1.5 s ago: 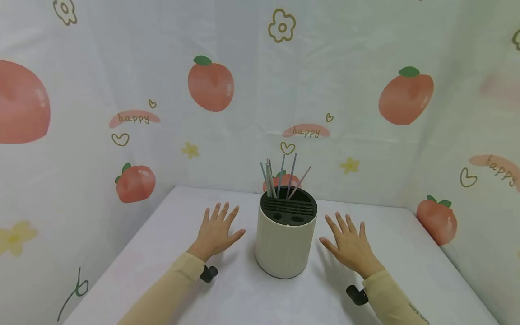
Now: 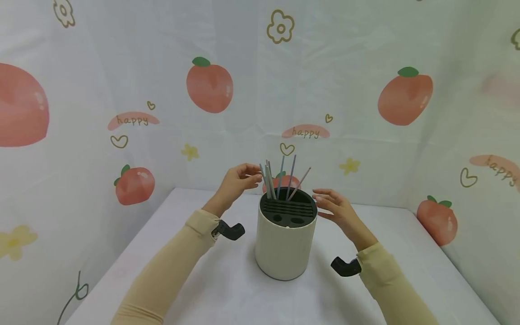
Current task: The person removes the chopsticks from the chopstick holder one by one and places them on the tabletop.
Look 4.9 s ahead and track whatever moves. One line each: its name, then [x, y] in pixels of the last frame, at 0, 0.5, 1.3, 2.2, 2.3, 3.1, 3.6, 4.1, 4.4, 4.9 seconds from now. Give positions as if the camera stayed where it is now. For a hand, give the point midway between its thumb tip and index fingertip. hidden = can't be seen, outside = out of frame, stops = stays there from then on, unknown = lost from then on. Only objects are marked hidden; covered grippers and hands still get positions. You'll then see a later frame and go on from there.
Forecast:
light blue chopstick: [265, 181] [264, 180] [265, 175] [228, 209] [230, 227] [235, 263] stops
left hand: [258, 175] [262, 181] [260, 165] [221, 178] [224, 197] [236, 236] [239, 238] [239, 238] [239, 237] [242, 180]

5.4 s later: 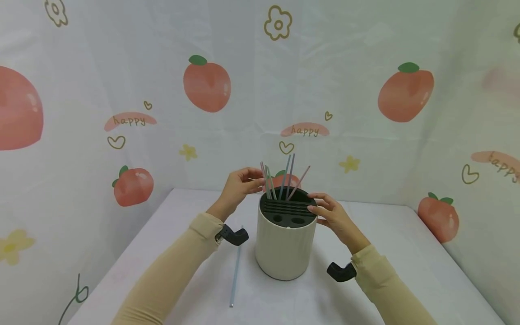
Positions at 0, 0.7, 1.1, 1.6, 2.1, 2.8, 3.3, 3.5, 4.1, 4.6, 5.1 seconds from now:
pink chopstick: [265, 180] [266, 177] [255, 155] [216, 169] [211, 261] [212, 269] stops
left hand: [262, 178] [262, 173] [244, 131] [207, 133] [217, 223] [220, 238] [220, 239] [220, 239] [228, 191] [256, 179] [261, 183]

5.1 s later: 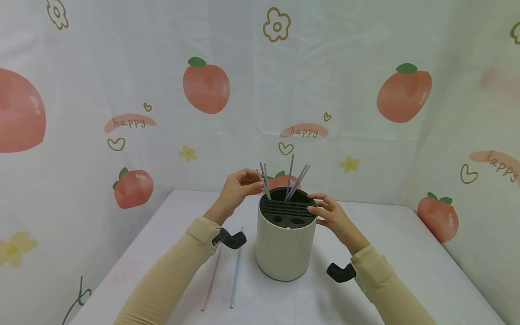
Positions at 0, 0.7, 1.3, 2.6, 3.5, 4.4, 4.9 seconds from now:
light green chopstick: [263, 184] [254, 162] [208, 202] [196, 269] stops
left hand: [260, 184] [240, 138] [205, 164] [205, 240] [208, 210] [260, 181] [261, 184]

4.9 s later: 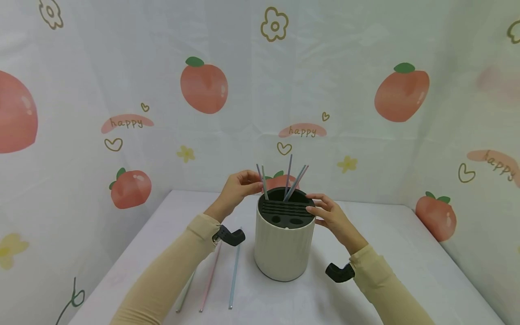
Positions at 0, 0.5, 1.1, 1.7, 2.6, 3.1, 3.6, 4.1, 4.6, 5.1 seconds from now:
purple chopstick: [262, 181] [254, 161] [197, 178] [177, 258] [179, 266] stops
left hand: [260, 184] [245, 145] [192, 148] [186, 229] [188, 240] [188, 241] [189, 230] [230, 181] [259, 183] [263, 189]

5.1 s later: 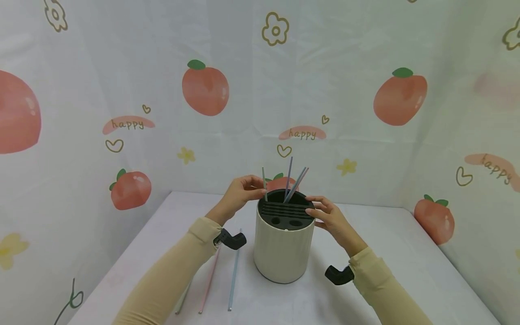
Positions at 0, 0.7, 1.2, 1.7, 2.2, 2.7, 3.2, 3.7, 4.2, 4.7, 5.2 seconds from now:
light green chopstick: [265, 184] [244, 147] [205, 188] [188, 252] [183, 270] stops
left hand: [264, 190] [232, 129] [199, 165] [191, 222] [189, 244] [192, 249] [193, 250] [192, 248] [220, 197] [272, 165] [291, 171]

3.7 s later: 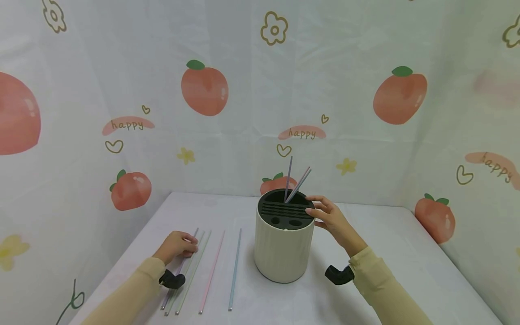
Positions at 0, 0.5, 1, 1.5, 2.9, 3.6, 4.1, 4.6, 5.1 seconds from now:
purple chopstick: [288, 179] [288, 179] [288, 179] [289, 179] [189, 182] [169, 262] [171, 269] stops
left hand: [192, 248] [220, 197] [271, 165] [290, 171] [185, 149] [179, 232] [181, 241] stops

